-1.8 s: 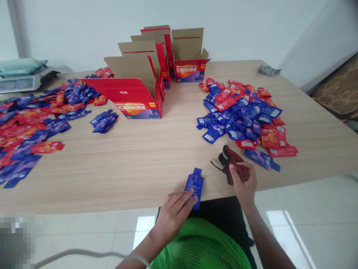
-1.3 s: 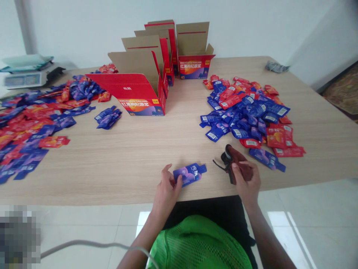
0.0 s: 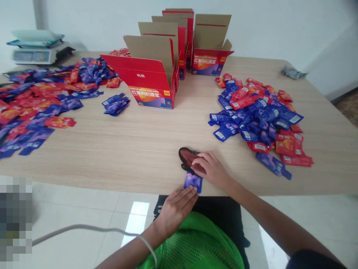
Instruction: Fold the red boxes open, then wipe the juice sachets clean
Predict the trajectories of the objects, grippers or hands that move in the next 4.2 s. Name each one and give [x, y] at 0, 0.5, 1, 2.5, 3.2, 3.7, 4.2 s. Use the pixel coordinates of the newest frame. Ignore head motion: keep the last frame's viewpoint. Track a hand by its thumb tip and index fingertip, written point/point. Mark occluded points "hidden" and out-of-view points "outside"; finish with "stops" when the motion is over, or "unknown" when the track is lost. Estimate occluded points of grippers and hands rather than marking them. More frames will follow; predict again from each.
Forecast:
dark red and grey cloth: [191, 161] [185, 174] [187, 169] [188, 158] [186, 158] [185, 183] [212, 138]
blue juice sachet: [193, 180] [192, 176] [194, 174] [192, 178] [192, 178] [192, 173] [194, 174]
right hand: [194, 167]/[192, 165] [190, 182]/[188, 181] [194, 178]/[194, 174] [194, 166]/[193, 163] [193, 163]/[192, 161] [193, 192]/[191, 190] [212, 145]/[215, 141]

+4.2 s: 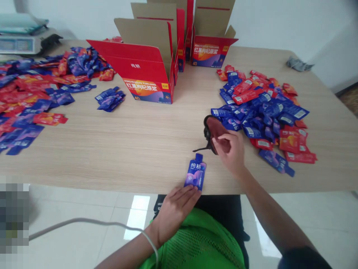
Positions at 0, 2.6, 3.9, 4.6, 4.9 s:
dark red and grey cloth: [215, 134] hidden [233, 166] [237, 185] [247, 184]
blue juice sachet: [196, 174] [122, 95] stops
left hand: [194, 202]/[202, 194] [142, 109]/[140, 105] [137, 108]/[138, 109] [235, 123]/[234, 115] [226, 114]/[225, 107]

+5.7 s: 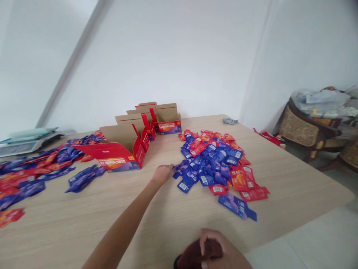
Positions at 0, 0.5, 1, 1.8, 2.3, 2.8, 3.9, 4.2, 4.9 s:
dark red and grey cloth: [197, 254] [201, 264] [201, 268] [183, 209] [143, 214] [135, 251] [144, 196] [131, 258] [127, 251]
blue juice sachet: [176, 167] [143, 205] [146, 236] [147, 240] [149, 242] [147, 237] [148, 243] [148, 238] [147, 236]
left hand: [175, 173]/[173, 168] [146, 199]/[141, 202] [147, 231]/[142, 214] outside/[153, 268] outside outside outside outside outside
right hand: outside/[205, 254] [206, 267]/[207, 255] [204, 264]/[209, 255] [186, 204]/[190, 201] [146, 221]/[146, 218] [141, 260]/[139, 258] [145, 200]/[144, 197] [138, 266]/[136, 266] [135, 256]/[133, 252]

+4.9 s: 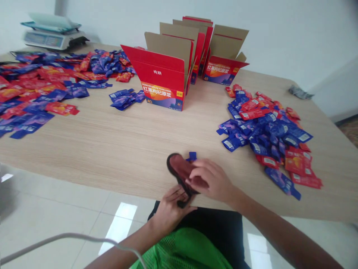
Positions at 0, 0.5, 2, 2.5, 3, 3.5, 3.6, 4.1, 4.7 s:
dark red and grey cloth: [184, 174] [190, 146] [241, 175] [238, 176] [236, 177] [186, 178] [183, 176] [183, 177] [202, 146]
blue juice sachet: [192, 168] [193, 173] [194, 199] [191, 175] [195, 179] [193, 176] [191, 173] [189, 175] [190, 180]
left hand: [197, 208]/[195, 198] [197, 208]/[198, 195] [188, 209]/[197, 201] [183, 173]/[175, 169] [187, 202]/[189, 186] [189, 208]/[192, 203] [187, 206]/[191, 200] [188, 207]/[190, 202] [188, 207]/[193, 199]
right hand: [192, 180]/[191, 177] [195, 151]/[194, 150] [247, 176]/[248, 175] [244, 177]/[245, 176] [239, 177]/[241, 176] [195, 185]/[194, 182] [188, 184]/[187, 183] [192, 182]/[191, 180] [203, 155]/[204, 151]

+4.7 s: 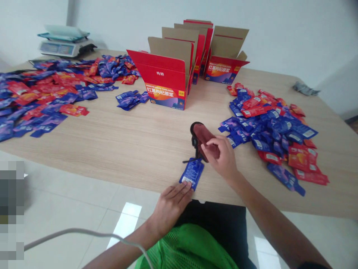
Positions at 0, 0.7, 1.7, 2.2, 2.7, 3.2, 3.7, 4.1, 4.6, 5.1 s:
dark red and grey cloth: [202, 141] [221, 142] hidden hidden [227, 171] [224, 189] [230, 191] [229, 192] [232, 193] [237, 200]
blue juice sachet: [192, 173] [192, 173] [117, 90] [121, 94] [126, 94] stops
blue juice sachet: [235, 138] [235, 138] [235, 138] [235, 138] [235, 138] [235, 138] [239, 136] [237, 136] [232, 141] [205, 166]
left hand: [190, 199]/[195, 192] [192, 202]/[194, 191] [115, 94]/[120, 92] [124, 106]/[128, 101] [158, 114]/[159, 115] [245, 153]/[245, 148] [234, 143]/[236, 133] [229, 144]/[230, 139] [220, 142]/[220, 140] [199, 170]/[196, 155]
right hand: [204, 150]/[205, 145] [222, 146]/[226, 144] unknown

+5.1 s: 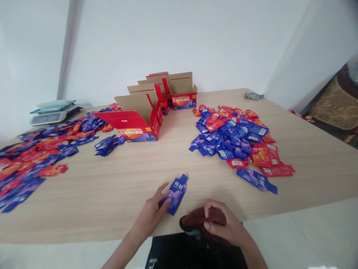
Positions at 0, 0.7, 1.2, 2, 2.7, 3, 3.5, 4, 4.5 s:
dark red and grey cloth: [200, 224] [212, 191] [170, 192] [170, 179] [172, 179] [174, 173] [172, 176] [206, 182] [219, 188]
blue juice sachet: [175, 194] [180, 204] [179, 210] [179, 206] [179, 206] [180, 206] [179, 205] [179, 206] [173, 211]
left hand: [171, 199]/[169, 184] [185, 243]/[186, 226] [178, 239]/[186, 228] [177, 239]/[186, 228] [177, 239]/[186, 227] [177, 238]/[187, 228] [176, 240]/[186, 229] [184, 239]/[184, 222] [165, 226]/[169, 215]
right hand: [206, 226]/[209, 220] [212, 188]/[217, 186] [172, 201]/[172, 197] [175, 183]/[173, 181] [178, 183]/[176, 182] [177, 183]/[177, 177] [178, 180]/[177, 179] [207, 185]/[212, 183] [221, 190]/[227, 188]

